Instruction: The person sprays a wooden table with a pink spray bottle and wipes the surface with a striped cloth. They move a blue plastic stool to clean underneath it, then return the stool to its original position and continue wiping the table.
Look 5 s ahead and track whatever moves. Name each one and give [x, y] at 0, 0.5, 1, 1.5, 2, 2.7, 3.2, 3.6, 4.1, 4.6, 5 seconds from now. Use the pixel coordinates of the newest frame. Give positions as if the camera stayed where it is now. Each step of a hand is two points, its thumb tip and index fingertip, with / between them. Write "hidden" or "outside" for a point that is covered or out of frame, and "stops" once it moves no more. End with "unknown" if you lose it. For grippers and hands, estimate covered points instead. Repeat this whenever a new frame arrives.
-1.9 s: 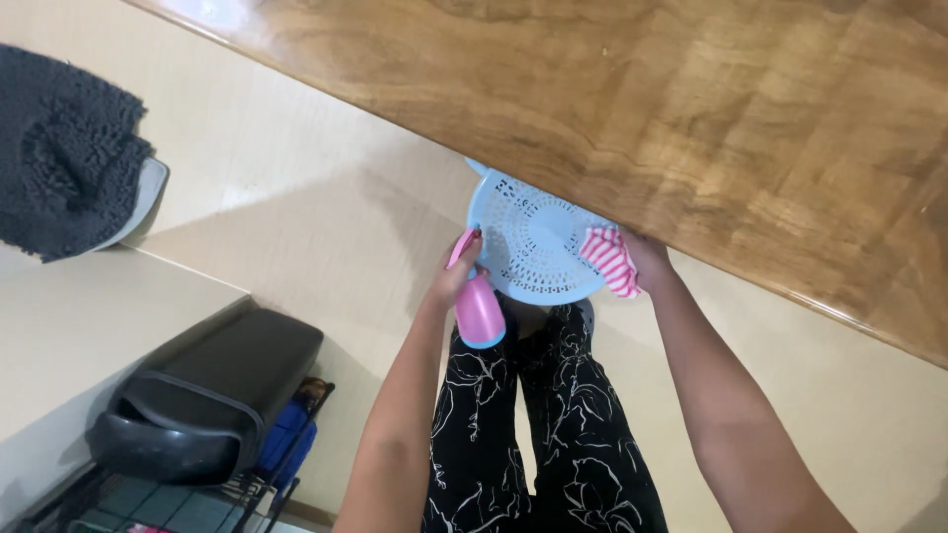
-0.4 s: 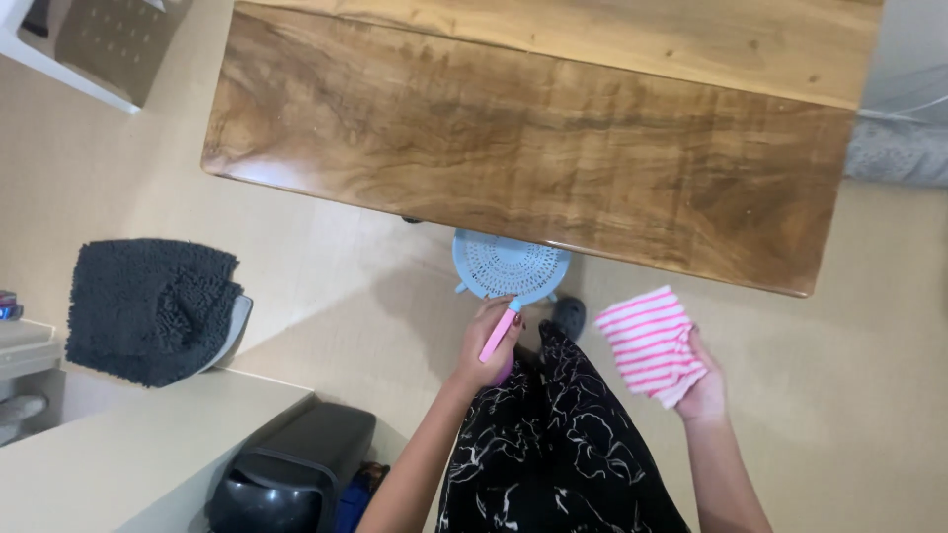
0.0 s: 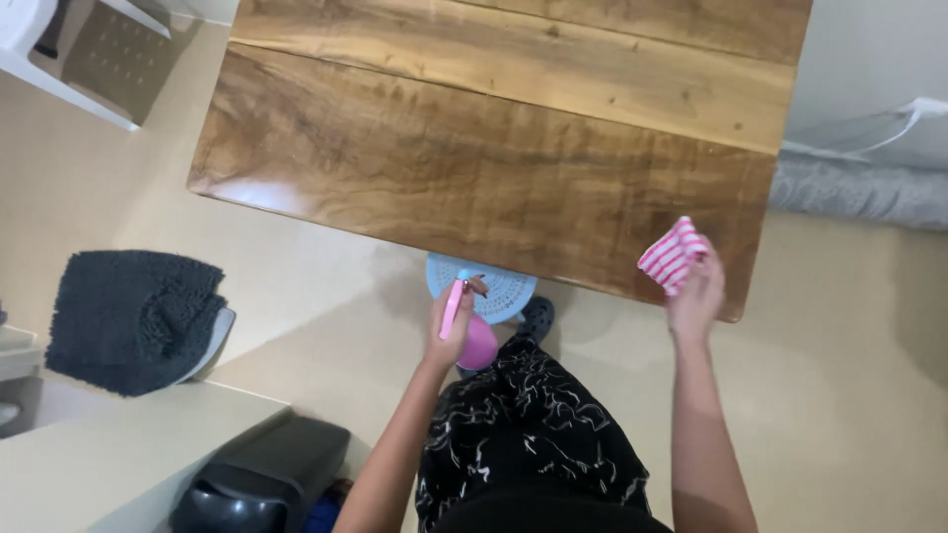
pink spray bottle: [470, 329] [473, 294] [449, 309] [420, 314] [357, 301] [373, 276] [412, 310] [461, 320] [507, 316] [504, 306] [496, 318]
pink and white striped cloth: [673, 256] [655, 263] [664, 265] [548, 228] [442, 159] [565, 221] [563, 271] [721, 310] [547, 262] [653, 229] [591, 224]
left hand: [468, 290]/[480, 293] [474, 249]/[484, 252] [447, 241]/[461, 268] [401, 254]/[432, 261] [336, 244]/[371, 260] [338, 221]/[377, 230] [388, 253]/[424, 267] [438, 258]/[472, 271] [502, 254]/[527, 270] [498, 245]/[522, 264] [476, 264]/[505, 276]
right hand: [708, 255]/[704, 240] [621, 262]/[641, 232] [626, 262]/[647, 232] [511, 237]/[533, 202] [412, 178]/[411, 144] [536, 220]/[566, 191] [536, 280]/[541, 263] [697, 288]/[730, 274] [570, 277]/[560, 262] [710, 255]/[726, 237] [557, 216]/[586, 185]

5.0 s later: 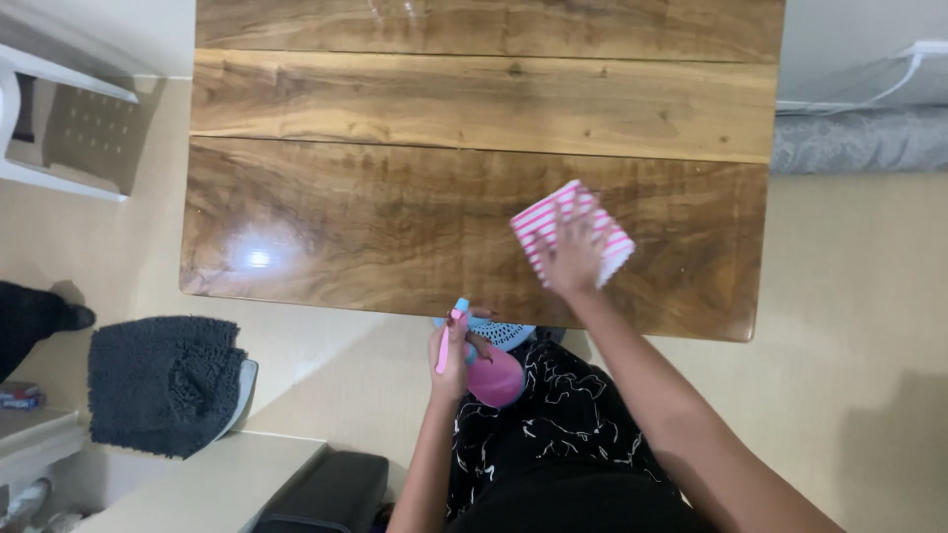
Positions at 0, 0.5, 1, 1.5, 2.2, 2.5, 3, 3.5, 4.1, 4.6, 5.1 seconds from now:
pink spray bottle: [483, 366] [432, 305] [405, 242] [465, 201] [501, 200] [501, 201] [490, 199] [450, 206] [356, 310] [316, 310] [299, 333]
pink and white striped cloth: [572, 234] [573, 258] [499, 244] [606, 257] [491, 140] [563, 93] [675, 118] [605, 247] [501, 200] [557, 252] [444, 217]
left hand: [452, 318]/[487, 316] [421, 290]/[445, 278] [384, 226]/[417, 217] [445, 172]/[473, 170] [490, 186]/[498, 182] [494, 197]/[496, 187] [484, 203]/[485, 186] [407, 187]/[434, 178] [283, 310]/[332, 283] [249, 303]/[303, 282] [238, 328]/[290, 307]
right hand: [535, 232]/[560, 194] [546, 263]/[548, 232] [481, 256]/[483, 242] [580, 262]/[583, 228] [462, 149]/[460, 114] [546, 94]/[536, 72] [656, 98]/[697, 71] [583, 256]/[587, 220] [477, 207]/[486, 174] [539, 266]/[545, 231] [419, 228]/[435, 191]

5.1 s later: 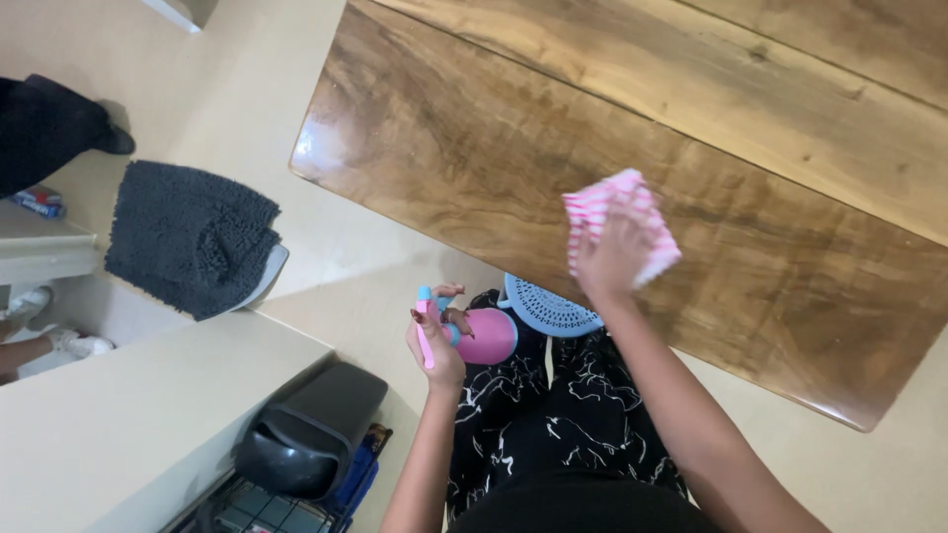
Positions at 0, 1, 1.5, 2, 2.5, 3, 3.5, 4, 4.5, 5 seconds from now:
pink spray bottle: [470, 335] [450, 318] [390, 356] [434, 335] [511, 341] [544, 357] [683, 321] [718, 293] [731, 285] [692, 259]
pink and white striped cloth: [621, 227] [558, 262] [378, 185] [549, 135] [802, 302] [600, 270] [858, 363] [708, 245] [921, 259] [919, 260]
left hand: [411, 315]/[453, 294] [396, 301]/[433, 280] [332, 345]/[366, 325] [388, 313]/[418, 303] [486, 310]/[512, 299] [521, 321]/[542, 314] [688, 311]/[687, 287] [711, 274]/[702, 251] [743, 225]/[734, 233] [667, 176]/[678, 197]
right hand: [587, 229]/[621, 194] [521, 284]/[530, 239] [358, 221]/[339, 174] [506, 153]/[536, 102] [795, 266]/[855, 285] [567, 284]/[577, 243] [828, 345]/[878, 334] [667, 247]/[702, 208] [880, 246]/[934, 217] [881, 245]/[938, 219]

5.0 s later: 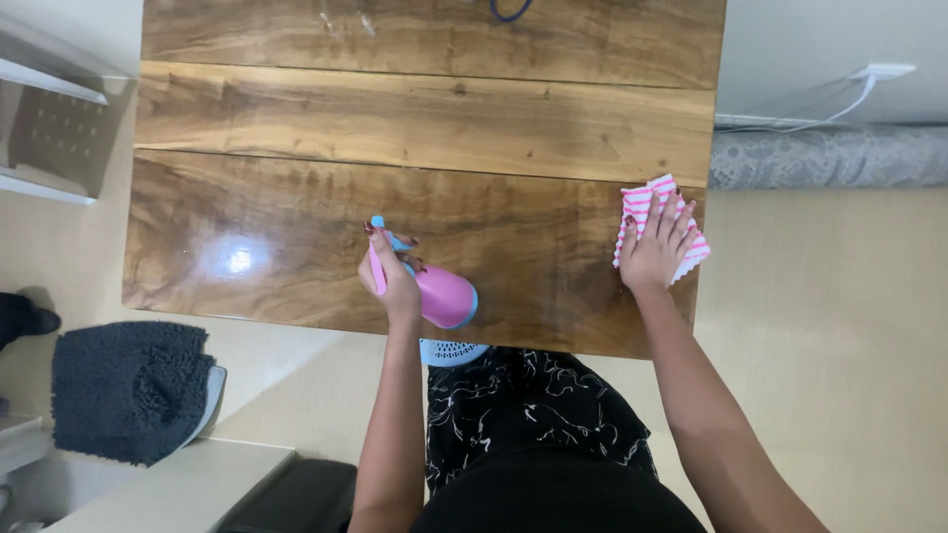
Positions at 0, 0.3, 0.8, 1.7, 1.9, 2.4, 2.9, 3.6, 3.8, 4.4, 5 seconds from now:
pink spray bottle: [430, 287] [428, 284] [390, 250] [325, 199] [318, 204] [312, 214] [334, 234] [410, 273] [421, 275] [435, 294] [400, 303]
pink and white striped cloth: [661, 228] [658, 229] [587, 133] [478, 61] [390, 68] [386, 134] [617, 174] [634, 148] [718, 168] [601, 181] [510, 188]
left hand: [370, 233]/[404, 243] [377, 240]/[407, 238] [358, 243]/[383, 227] [304, 186]/[336, 181] [294, 194]/[330, 195] [296, 214]/[327, 209] [302, 233]/[338, 221] [379, 275]/[406, 256] [381, 267]/[408, 252] [395, 279]/[420, 266] [358, 304]/[384, 284]
right hand: [631, 224]/[659, 193] [627, 224]/[656, 191] [551, 127]/[593, 99] [445, 56]/[472, 25] [358, 76]/[365, 38] [366, 149]/[363, 113] [597, 153]/[636, 137] [609, 157]/[632, 120] [701, 176]/[731, 152] [718, 171]/[719, 165] [476, 200]/[481, 163]

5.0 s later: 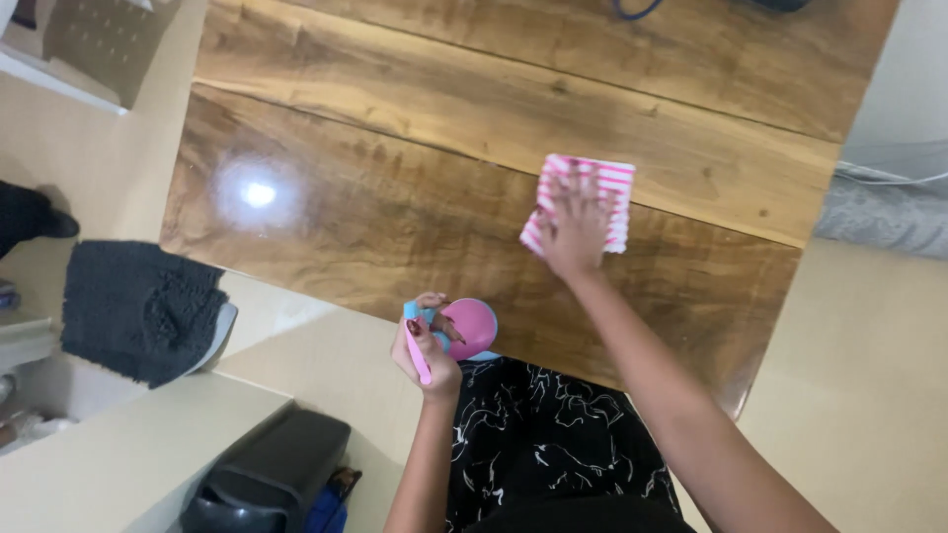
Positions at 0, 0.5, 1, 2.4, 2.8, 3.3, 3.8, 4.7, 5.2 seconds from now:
pink spray bottle: [455, 330] [355, 280] [298, 243] [277, 226] [304, 243] [369, 294] [418, 379] [460, 451] [520, 489]
pink and white striped cloth: [581, 204] [536, 154] [418, 82] [568, 240] [495, 203] [609, 283] [689, 369] [683, 413] [771, 454]
left hand: [413, 330]/[437, 301] [318, 285]/[349, 262] [269, 262]/[306, 243] [260, 230]/[293, 216] [270, 242]/[302, 223] [338, 283]/[364, 265] [378, 368]/[402, 343] [428, 438]/[451, 404] [493, 463]/[514, 430]
right hand: [539, 210]/[553, 171] [503, 165]/[514, 125] [381, 99]/[397, 48] [549, 247]/[578, 210] [460, 213]/[481, 169] [569, 291]/[592, 251] [642, 349]/[686, 326] [641, 409]/[653, 372] [807, 455]/[785, 436]

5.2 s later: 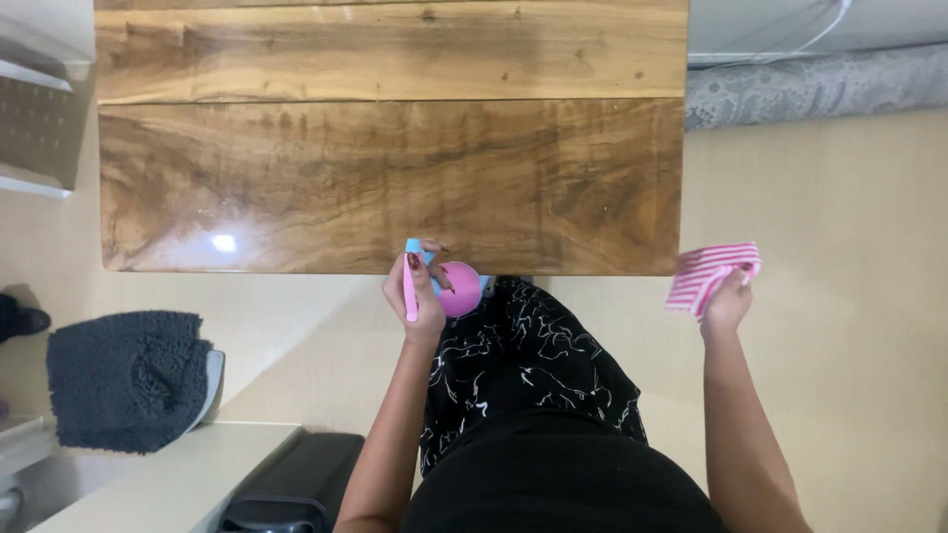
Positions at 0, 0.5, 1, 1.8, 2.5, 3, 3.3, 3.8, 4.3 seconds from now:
pink spray bottle: [446, 286] [473, 271] [466, 249] [512, 241] [543, 211] [545, 220] [527, 220] stops
pink and white striped cloth: [711, 277] [650, 252] [568, 256] [574, 255] [596, 218] [590, 225] stops
left hand: [412, 259]/[436, 249] [455, 248]/[468, 231] [449, 211]/[468, 203] [526, 221]/[533, 217] [558, 201]/[572, 178] [571, 236]/[563, 174] [528, 266]/[494, 208] [556, 446]/[546, 398] [496, 488]/[478, 465]
right hand: [743, 269]/[726, 266] [715, 258]/[669, 221] [599, 278]/[595, 268] [618, 280]/[607, 263] [596, 232]/[601, 217] [600, 257]/[627, 241] [591, 285]/[632, 282] [599, 503]/[620, 485] [547, 469]/[535, 444]

